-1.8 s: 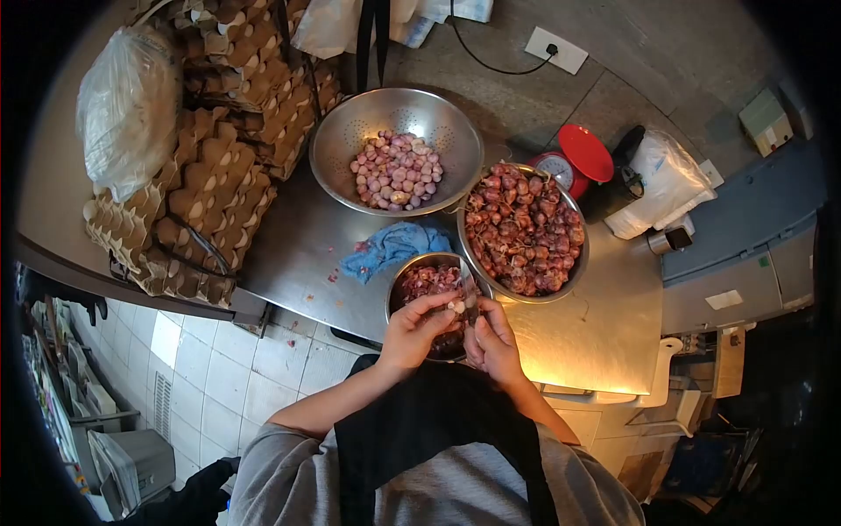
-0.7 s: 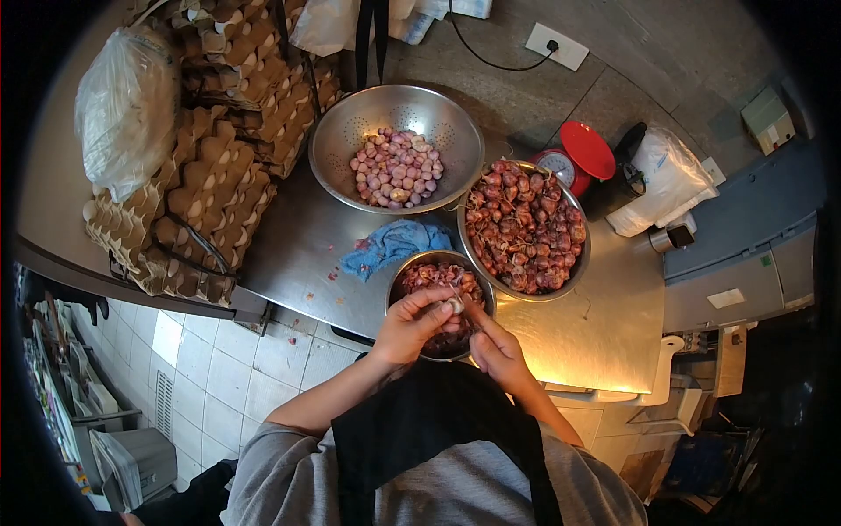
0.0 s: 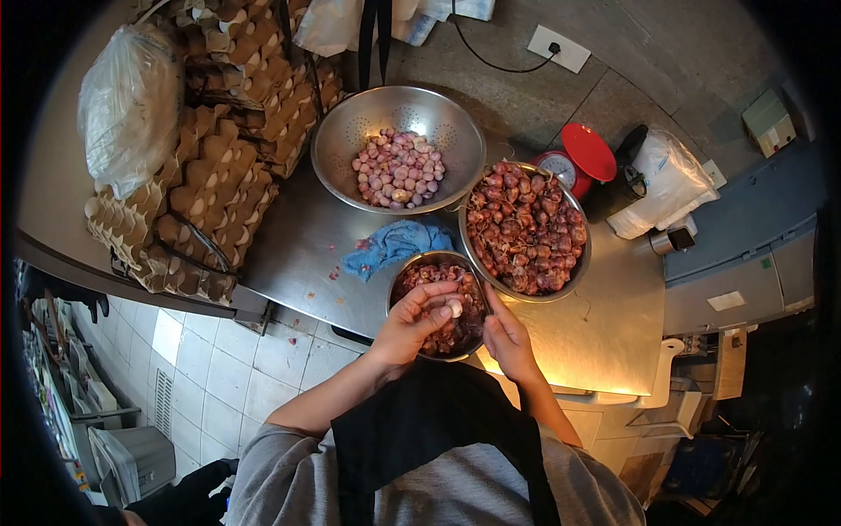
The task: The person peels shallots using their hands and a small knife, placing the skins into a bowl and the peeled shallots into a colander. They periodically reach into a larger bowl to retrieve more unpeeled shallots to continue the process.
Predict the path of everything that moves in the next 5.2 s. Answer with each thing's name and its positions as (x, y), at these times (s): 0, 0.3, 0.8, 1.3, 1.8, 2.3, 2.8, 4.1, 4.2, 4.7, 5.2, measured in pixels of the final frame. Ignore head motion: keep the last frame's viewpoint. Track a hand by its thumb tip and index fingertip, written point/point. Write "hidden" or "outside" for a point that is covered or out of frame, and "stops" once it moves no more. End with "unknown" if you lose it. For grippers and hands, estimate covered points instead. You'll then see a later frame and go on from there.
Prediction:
small knife: (484, 292) (475, 300) (467, 297) (488, 289) (457, 304) (483, 293) (468, 296) (480, 293) (474, 295) (455, 302) (455, 301)
right hand: (489, 317)/(481, 291) (484, 330)/(476, 301) (479, 327)/(471, 298) (493, 312)/(489, 286) (471, 333)/(468, 302) (491, 313)/(484, 289) (477, 324)/(472, 297) (486, 320)/(482, 291) (482, 325)/(476, 297) (469, 331)/(471, 296) (471, 330)/(469, 298)

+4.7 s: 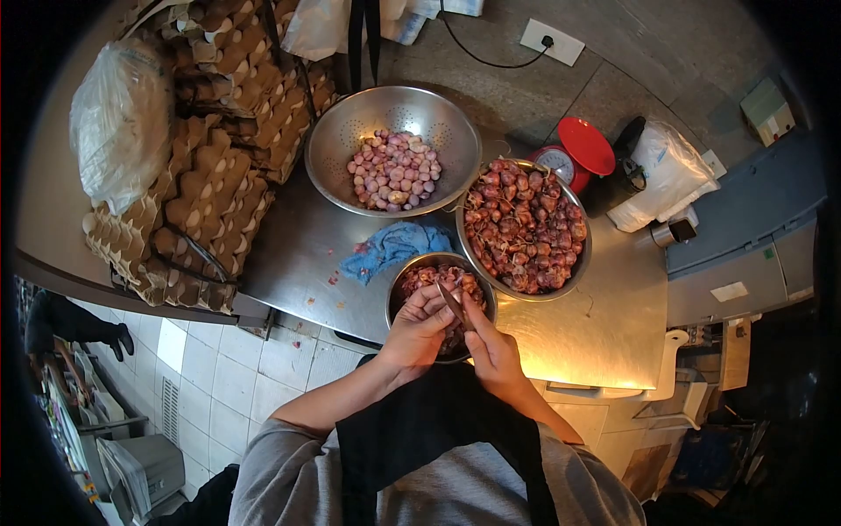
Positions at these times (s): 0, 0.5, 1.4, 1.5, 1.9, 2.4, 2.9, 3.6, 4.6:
small knife: (453, 305) (453, 304) (458, 307) (460, 302) (457, 308) (459, 306) (482, 297) (480, 316) (504, 304)
left hand: (448, 310)/(448, 287) (449, 312)/(449, 292) (455, 312)/(446, 289) (455, 312)/(445, 288) (454, 311)/(437, 282) (455, 310)/(438, 281) (453, 310)/(440, 283) (503, 190)/(510, 184) (489, 276)/(495, 255)
right hand: (469, 335)/(469, 299) (471, 334)/(467, 301) (474, 334)/(471, 300) (477, 331)/(475, 300) (473, 336)/(469, 306) (477, 335)/(474, 301) (488, 319)/(484, 295) (488, 337)/(478, 315) (508, 335)/(517, 301)

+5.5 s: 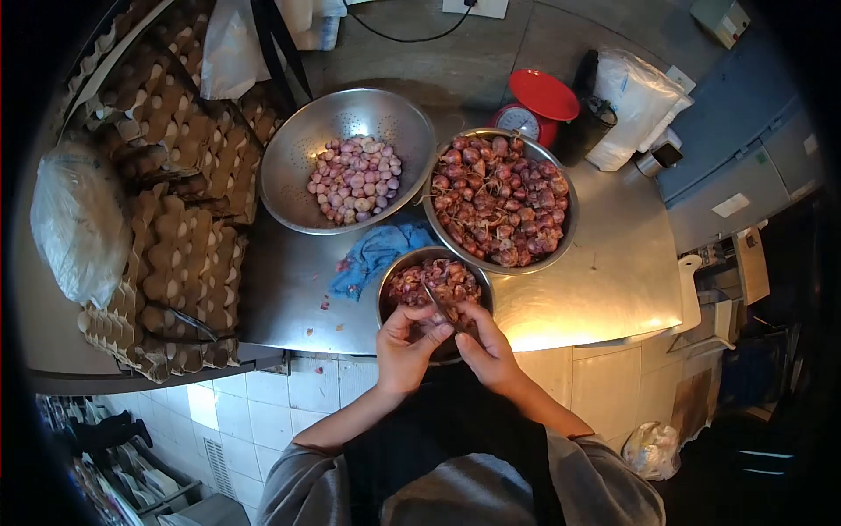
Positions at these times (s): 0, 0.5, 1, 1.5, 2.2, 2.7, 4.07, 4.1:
small knife: (439, 308) (453, 293) (477, 290) (441, 326) (452, 305) (471, 293) (450, 308) (451, 308)
left hand: (447, 331)/(435, 317) (445, 313)/(440, 292) (419, 316)/(421, 297) (425, 319)/(426, 306) (440, 321)/(437, 296) (438, 323)/(437, 293) (443, 328)/(416, 303) (443, 328)/(417, 303)
right hand: (458, 338)/(458, 305) (470, 317)/(461, 298) (476, 312)/(473, 276) (458, 354)/(456, 314) (458, 327)/(457, 309) (472, 316)/(473, 277) (466, 339)/(459, 313) (467, 337)/(459, 312)

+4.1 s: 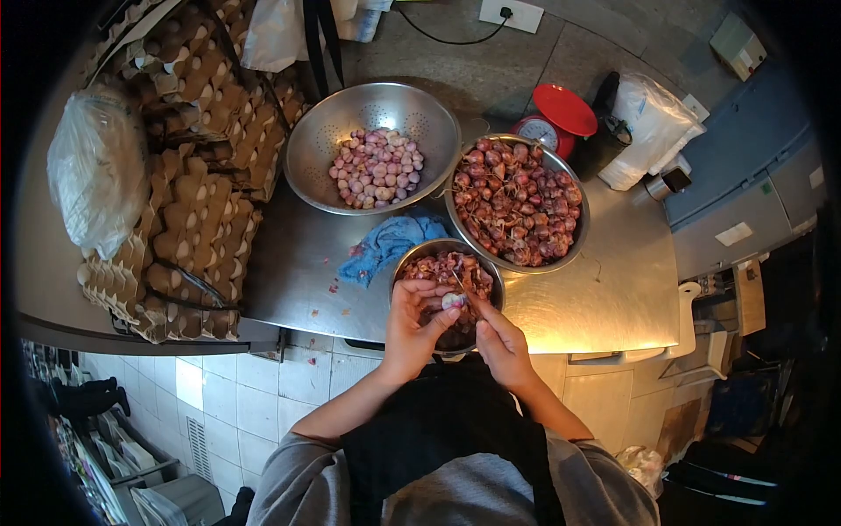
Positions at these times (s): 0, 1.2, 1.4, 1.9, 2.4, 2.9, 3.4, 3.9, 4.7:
small knife: (465, 296) (460, 286) (463, 290) (464, 291) (469, 285) (469, 284) (486, 280) (466, 285) (466, 287)
small shallot: (453, 302) (448, 292) (448, 293) (449, 297) (453, 300) (447, 301) (437, 289) (449, 295) (447, 289)
left hand: (457, 312)/(435, 286) (449, 301)/(433, 281) (449, 301)/(432, 282) (451, 304)/(433, 287) (449, 307)/(442, 288) (445, 302)/(444, 290) (435, 292)/(429, 276) (449, 303)/(447, 282) (433, 288)/(445, 274)
right hand: (478, 325)/(472, 301) (471, 323)/(465, 295) (475, 320)/(467, 294) (476, 323)/(467, 299) (485, 314)/(476, 291) (486, 314)/(476, 289) (493, 303)/(486, 276) (478, 313)/(473, 288) (480, 320)/(470, 290)

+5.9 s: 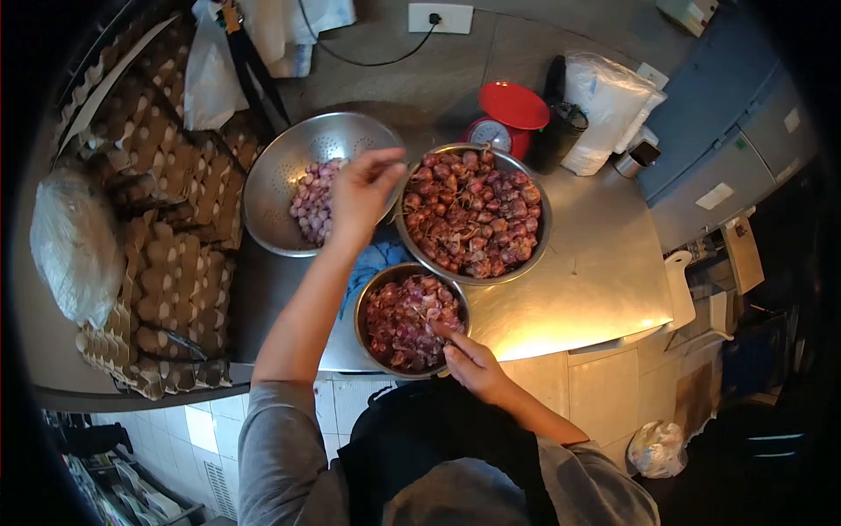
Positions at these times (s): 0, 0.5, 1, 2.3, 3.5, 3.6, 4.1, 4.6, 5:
small knife: (432, 327) (471, 317) (471, 304) (422, 320) (419, 310) (421, 308) (452, 301) (421, 320) (418, 322)
small shallot: hidden hidden (440, 262) (390, 327) (412, 324) (413, 323) (407, 321) stops
left hand: (402, 169)/(399, 152) (456, 184)/(459, 179) (430, 259)/(437, 246) (386, 331)/(389, 310) (415, 335)/(408, 312) (411, 331)/(409, 309) (399, 327)/(400, 304) (397, 322)/(394, 310) (406, 330)/(385, 309)
right hand: (448, 351)/(435, 325) (490, 346)/(473, 328) (483, 327)/(471, 298) (429, 338)/(427, 305) (433, 338)/(425, 321) (433, 337)/(427, 319) (449, 322)/(450, 286) (437, 352)/(430, 316) (434, 353)/(426, 317)

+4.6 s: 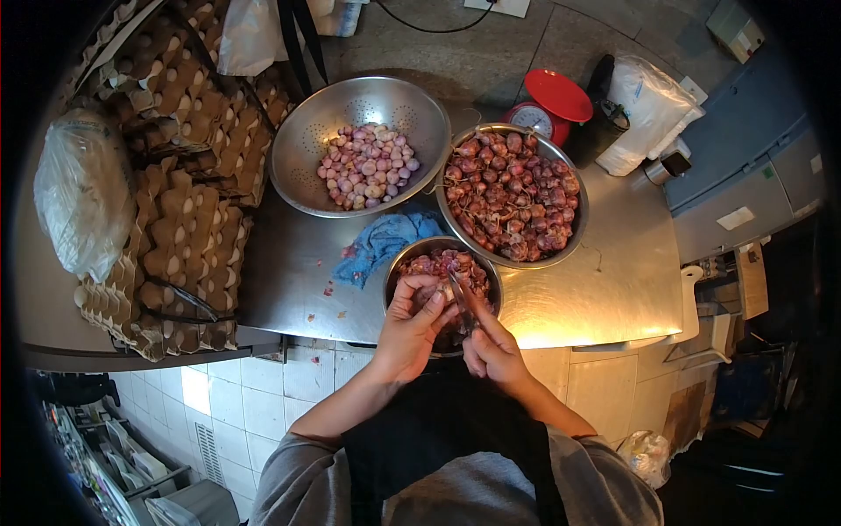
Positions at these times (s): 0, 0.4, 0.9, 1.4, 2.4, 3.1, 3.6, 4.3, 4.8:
small knife: (460, 297) (457, 299) (452, 299) (471, 283) (458, 292) (457, 289) (480, 282) (457, 290) (453, 291)
left hand: (437, 297)/(436, 284) (446, 306)/(426, 281) (450, 313)/(421, 287) (449, 311)/(425, 287) (450, 308)/(430, 290) (448, 303)/(444, 284) (444, 301)/(439, 281) (448, 306)/(442, 284) (448, 312)/(418, 272)
right hand: (474, 332)/(468, 294) (471, 333)/(465, 295) (468, 333)/(461, 298) (482, 310)/(472, 283) (472, 323)/(465, 294) (472, 319)/(462, 295) (486, 307)/(481, 279) (472, 321)/(464, 293) (465, 325)/(460, 297)

